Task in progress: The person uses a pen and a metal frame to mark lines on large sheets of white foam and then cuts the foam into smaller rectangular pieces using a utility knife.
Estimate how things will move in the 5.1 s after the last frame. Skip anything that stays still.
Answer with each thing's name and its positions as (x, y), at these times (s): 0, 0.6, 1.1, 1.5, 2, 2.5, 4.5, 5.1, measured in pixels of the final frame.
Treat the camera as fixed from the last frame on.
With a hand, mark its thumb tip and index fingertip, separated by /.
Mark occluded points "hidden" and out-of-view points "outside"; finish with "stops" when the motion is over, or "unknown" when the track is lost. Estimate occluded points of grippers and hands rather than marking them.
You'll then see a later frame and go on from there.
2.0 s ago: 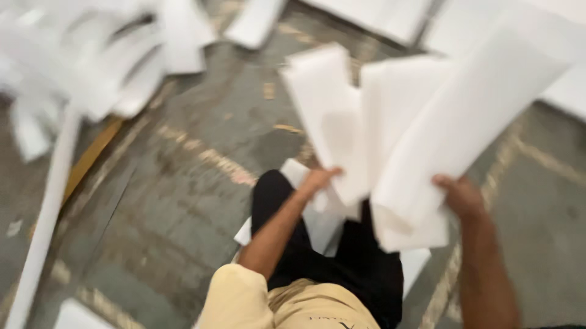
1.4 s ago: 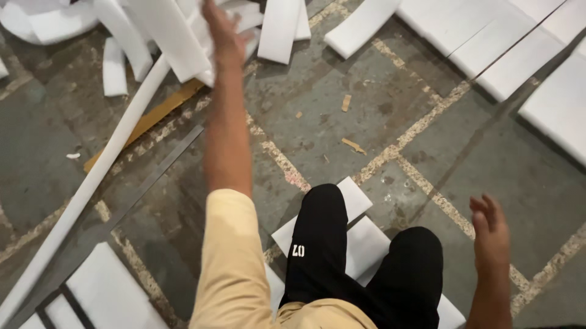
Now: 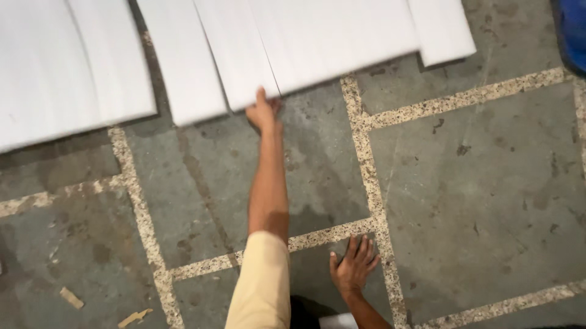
large scored white foam sheet: (293, 46) (268, 319) outside outside outside outside (218, 219) (203, 326)
left hand: (261, 90)/(263, 92) (239, 315)/(243, 299) outside outside outside outside outside outside
right hand: (334, 253)/(355, 236) (339, 262)/(358, 243) outside outside outside outside outside/(255, 314) outside

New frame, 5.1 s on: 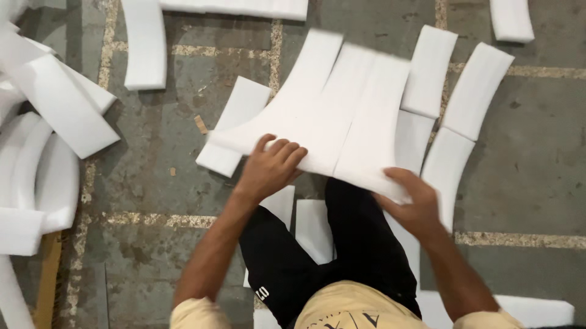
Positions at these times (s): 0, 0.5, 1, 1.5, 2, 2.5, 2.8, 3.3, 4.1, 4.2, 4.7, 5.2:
large scored white foam sheet: (330, 119) (327, 122) (308, 172) (335, 134) (335, 134) (322, 139) (338, 137) hidden hidden hidden hidden hidden
small stack of white foam rectangles: hidden hidden hidden hidden hidden hidden hidden (228, 112) (251, 91) (287, 86) (349, 107) (311, 83)
bunch of white foam rectangles: hidden hidden hidden hidden hidden hidden hidden (389, 94) (459, 106) (475, 140) (444, 138) (434, 135)
two-section white foam strip: (461, 135) (461, 135) (461, 135) (461, 135) (461, 135) (461, 135) (461, 135) (461, 135) (461, 135) (461, 135) (461, 135) (495, 197)
left hand: (302, 167)/(303, 149) (340, 65)/(313, 57) (301, 115)/(290, 117) (270, 204)/(280, 195) (267, 245)/(246, 204) (249, 156)/(219, 145) (300, 165)/(281, 159) (237, 146)/(213, 139) (270, 134)/(264, 127) (301, 130)/(301, 128) (364, 140)/(350, 133) (335, 118)/(321, 111)
right hand: (376, 195)/(386, 172) (411, 122)/(407, 112) (371, 194)/(366, 171) (387, 194)/(376, 163) (346, 191)/(336, 179) (372, 154)/(380, 157) (370, 153)/(382, 146) (399, 126)/(419, 109) (444, 139)/(455, 134) (450, 161)/(455, 159) (442, 164)/(471, 159) (436, 156)/(451, 145)

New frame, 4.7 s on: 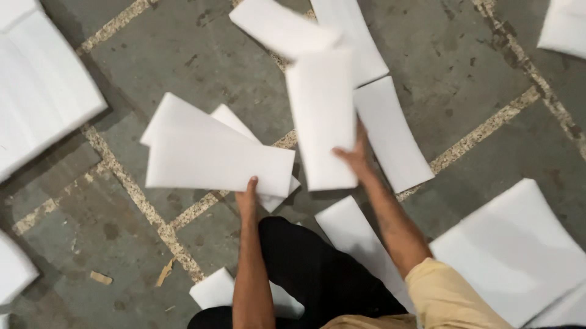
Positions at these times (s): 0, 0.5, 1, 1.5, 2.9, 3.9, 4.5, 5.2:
small stack of white foam rectangles: (218, 157) (150, 185) (223, 172) (218, 148) hidden hidden hidden hidden
bunch of white foam rectangles: (322, 119) (314, 119) (334, 136) (383, 139) hidden hidden hidden hidden
two-section white foam strip: (374, 82) (401, 146) hidden hidden hidden hidden hidden hidden
long white foam strip: outside outside outside outside outside outside (223, 124) (206, 125)
white foam rectangle: hidden hidden hidden (208, 190) (208, 190) (208, 190) (208, 190) (141, 265)
left hand: (254, 178)/(241, 174) (199, 198)/(190, 189) (258, 167)/(260, 166) (258, 159)/(246, 161) outside (231, 263)/(200, 263) (233, 243)/(205, 236) (174, 262)/(157, 255)
right hand: (337, 146)/(360, 120) (328, 139)/(336, 115) (355, 155)/(354, 136) (382, 176)/(383, 164) (229, 192)/(223, 167) outside (332, 178)/(314, 147) (231, 160)/(239, 154)

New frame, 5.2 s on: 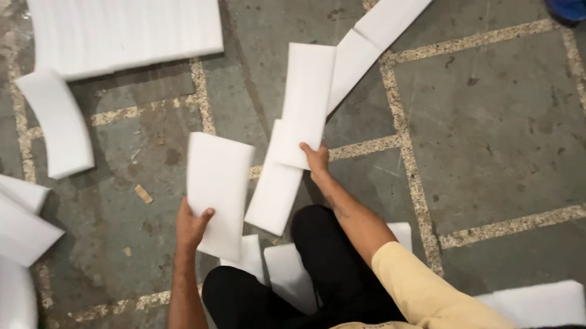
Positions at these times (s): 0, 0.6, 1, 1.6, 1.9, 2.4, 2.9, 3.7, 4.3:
curved white foam piece: (60, 123) (60, 123) (60, 123) (60, 123) (60, 123) (60, 123) (60, 123) (61, 128) outside
long white foam strip: (307, 102) (255, 149) (326, 123) (329, 94) (333, 66) (232, 201) hidden hidden hidden
white foam rectangle: (218, 194) (210, 295) outside (252, 204) (239, 203) (153, 275) hidden hidden hidden
left hand: (222, 209)/(206, 196) (210, 298)/(190, 266) outside (261, 202)/(251, 188) (247, 204)/(229, 186) (209, 237)/(198, 231) (22, 221)/(2, 222) (79, 162)/(78, 160) outside
right hand: (301, 144)/(308, 143) (286, 193)/(287, 186) (347, 153)/(358, 134) (314, 134)/(332, 133) (321, 118)/(346, 103) (262, 206)/(258, 182) (238, 192)/(242, 173) (235, 210)/(237, 187) (231, 171)/(233, 155)

